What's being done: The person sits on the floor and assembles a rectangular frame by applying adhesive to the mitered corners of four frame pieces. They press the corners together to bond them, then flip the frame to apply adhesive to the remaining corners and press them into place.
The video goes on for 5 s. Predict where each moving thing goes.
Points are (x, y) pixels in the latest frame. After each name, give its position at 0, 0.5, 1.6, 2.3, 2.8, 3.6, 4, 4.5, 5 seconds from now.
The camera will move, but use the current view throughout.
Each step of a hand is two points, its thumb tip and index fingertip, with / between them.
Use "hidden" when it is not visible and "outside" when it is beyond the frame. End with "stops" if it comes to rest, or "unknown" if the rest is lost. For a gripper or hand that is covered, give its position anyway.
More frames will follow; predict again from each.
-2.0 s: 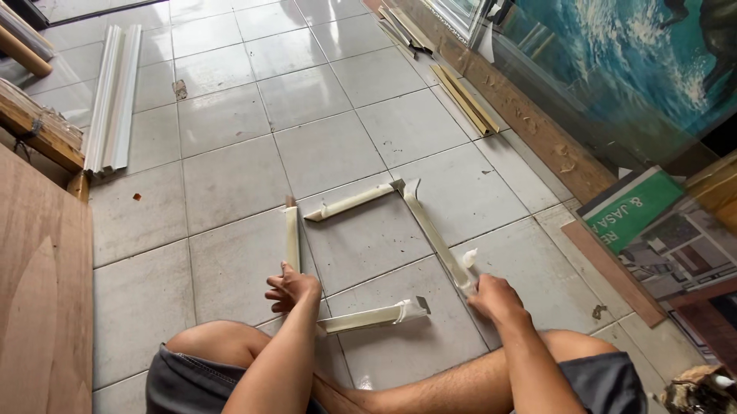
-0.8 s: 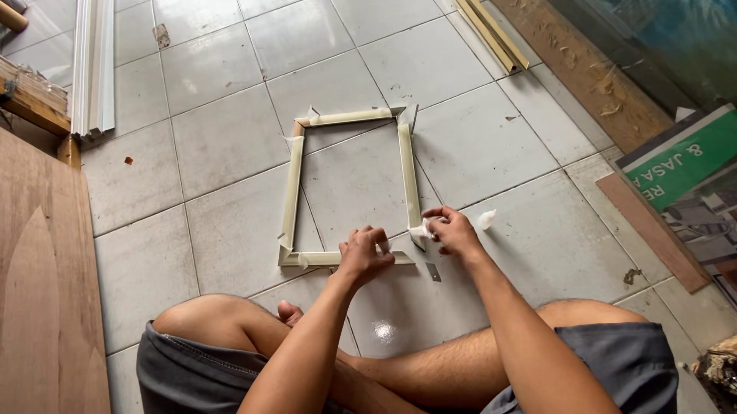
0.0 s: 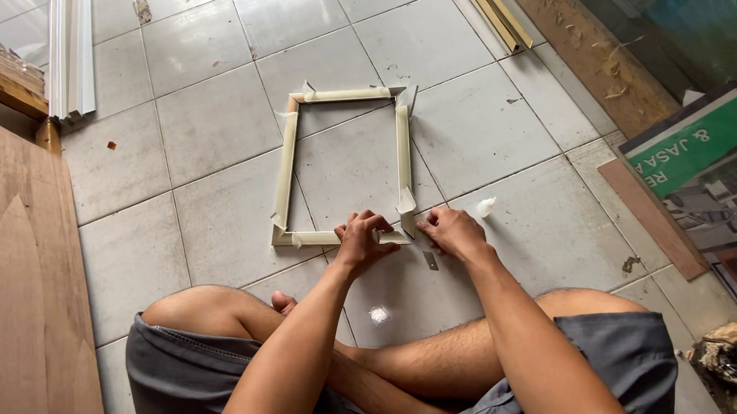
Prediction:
cream rectangular picture frame with taped corners: (343, 167) (342, 163) (346, 160) (353, 156) (329, 173) (316, 184) stops
small white glue bottle: (486, 207) (486, 207) (486, 207) (486, 207) (486, 207) (431, 244) (425, 245) stops
left hand: (394, 250)/(390, 232) (393, 244)/(390, 228) (396, 243)/(390, 230) (399, 248)/(413, 209) (399, 244)/(401, 202) (398, 244)/(391, 205) stops
right hand: (416, 221)/(423, 232) (402, 215)/(412, 233) (403, 219)/(410, 236) (401, 222)/(413, 243) (492, 218)/(494, 217) (422, 251)/(432, 244) (423, 253)/(430, 251) stops

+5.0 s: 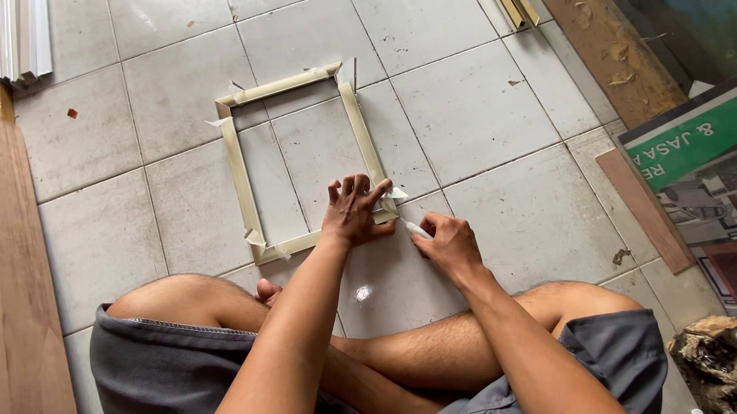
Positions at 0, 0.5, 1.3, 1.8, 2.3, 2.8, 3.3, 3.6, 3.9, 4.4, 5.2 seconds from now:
small white glue bottle: (418, 231) (417, 230) (418, 231) (423, 228) (462, 189) stops
right hand: (415, 236)/(423, 237) (415, 235)/(423, 237) (415, 235)/(422, 237) (420, 231)/(427, 233) (455, 200)/(469, 185) (400, 218)/(398, 208) (422, 210)/(421, 207) (418, 201)/(409, 216) (424, 200)/(417, 216) (416, 203)/(408, 227) (430, 200)/(422, 216)

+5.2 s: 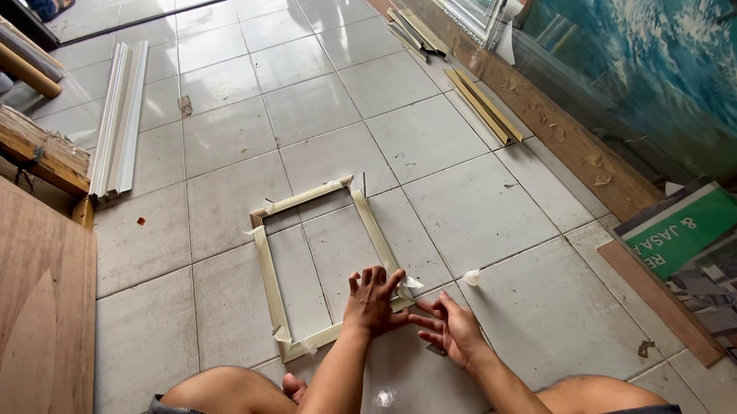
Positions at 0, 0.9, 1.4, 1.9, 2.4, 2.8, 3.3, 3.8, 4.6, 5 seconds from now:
cream rectangular picture frame with taped corners: (328, 265) (325, 261) (325, 260) (341, 265) (350, 265) (349, 257) (334, 275) (333, 268) (334, 267) (326, 272)
left hand: (409, 315)/(400, 276) (404, 314)/(401, 275) (404, 313)/(401, 275) (395, 349)/(407, 310) (399, 310)/(388, 272) (333, 319)/(300, 333) (247, 265)/(241, 270) (382, 225)/(352, 195) (400, 335)/(417, 279) (404, 336)/(416, 286)
right hand: (444, 291)/(439, 306) (451, 290)/(445, 299) (456, 289)/(450, 295) (458, 289)/(452, 293) (455, 286)/(449, 292) (458, 285)/(452, 290) (443, 287)/(437, 293) (427, 287)/(422, 300) (430, 288)/(431, 303) (413, 301)/(426, 326)

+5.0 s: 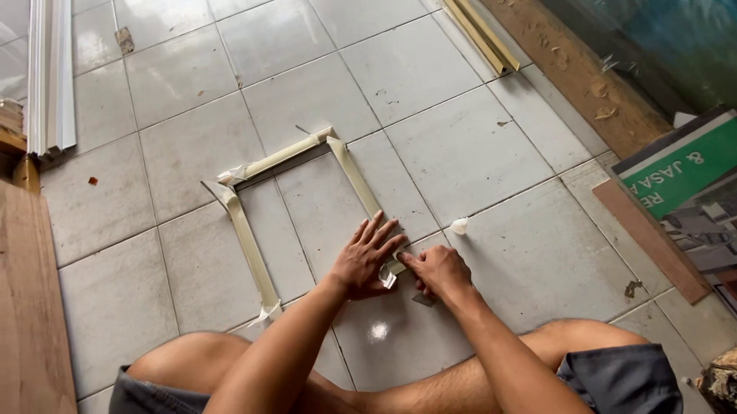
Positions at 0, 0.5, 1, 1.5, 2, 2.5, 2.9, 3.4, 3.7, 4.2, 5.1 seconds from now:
cream rectangular picture frame with taped corners: (306, 230) (306, 231) (306, 231) (306, 231) (303, 233) (305, 228) (304, 228) (297, 219) (295, 211) stops
small white glue bottle: (459, 227) (459, 227) (459, 227) (459, 227) (459, 227) (459, 227) (459, 227) (452, 235) (435, 242) (429, 243) (427, 243)
left hand: (392, 292)/(404, 240) (390, 288)/(401, 240) (391, 289)/(401, 244) (388, 294)/(403, 238) (387, 290)/(401, 247) (395, 289)/(403, 247) (395, 289)/(404, 250) (387, 270)/(397, 237) (386, 266)/(395, 235) stops
right hand: (401, 257)/(415, 282) (412, 268)/(411, 277) (413, 253)/(410, 277) (408, 257)/(412, 278) (409, 260)/(412, 279) (430, 255)/(425, 272) (455, 249)/(481, 217) (446, 244)/(442, 229) (437, 253)/(439, 240) (432, 249)/(428, 241) (428, 250)/(424, 242)

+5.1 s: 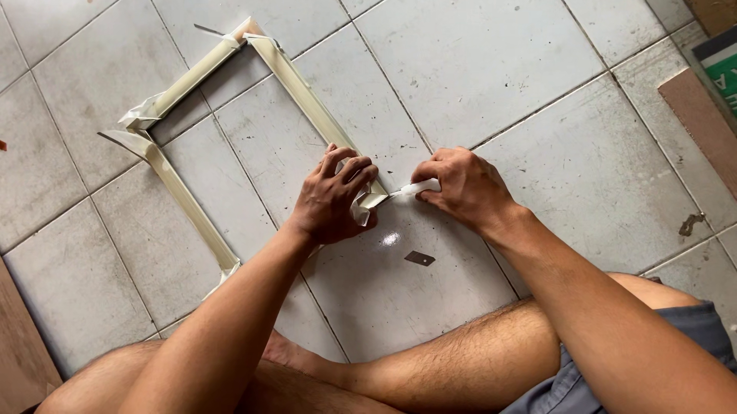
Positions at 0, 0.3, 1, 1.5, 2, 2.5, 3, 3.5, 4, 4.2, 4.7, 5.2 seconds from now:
cream rectangular picture frame with taped corners: (246, 155) (246, 155) (246, 155) (245, 156) (246, 156) (247, 156) (244, 157) (241, 158) (241, 184) (244, 185) (246, 201) (233, 223)
small white glue bottle: (420, 187) (420, 187) (418, 187) (416, 187) (416, 187) (417, 188) (473, 127) stops
small metal cutter blade: (419, 259) (419, 259) (419, 259) (419, 259) (419, 259) (419, 259) (419, 259) (419, 259) (419, 259) (419, 259) (407, 266) (410, 199)
left hand: (370, 214)/(376, 176) (370, 214)/(376, 177) (370, 214)/(376, 176) (370, 214)/(375, 175) (370, 215)/(375, 176) (371, 215)/(376, 176) (372, 217)/(376, 176) (373, 218)/(377, 176) (383, 221)/(374, 179) (385, 223)/(376, 182) (385, 220)/(373, 183) (365, 214)/(353, 182)
right hand: (423, 193)/(417, 184) (423, 192)/(416, 183) (419, 194)/(416, 185) (418, 192)/(415, 183) (418, 192)/(415, 184) (419, 194)/(415, 185) (463, 139)/(481, 123) (405, 215)/(409, 169) (425, 220)/(437, 222) (425, 267)/(440, 253) (418, 258)/(421, 252) (415, 204)/(411, 188)

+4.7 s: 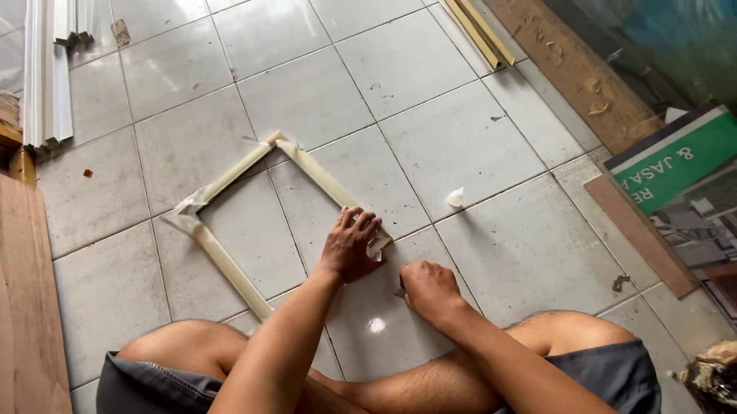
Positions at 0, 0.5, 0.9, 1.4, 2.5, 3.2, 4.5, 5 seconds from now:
cream rectangular picture frame with taped corners: (280, 228) (265, 244) (253, 255) (253, 256) (276, 219) (277, 208) (278, 201) (283, 202)
small metal cutter blade: (400, 293) (407, 236) (394, 227) (401, 232) hidden (408, 224) (411, 220) (385, 243)
left hand: (384, 257)/(379, 226) (369, 250)/(363, 224) (360, 238)/(350, 212) (360, 238)/(350, 213) (379, 239)/(372, 210) (377, 232)/(372, 206) stops
right hand: (408, 291)/(412, 287) (410, 243)/(407, 232) (394, 233)/(396, 236) (401, 235)/(405, 240) (390, 256)/(397, 256) (403, 234)/(409, 238) (405, 229)/(411, 238) (390, 245)/(397, 252)

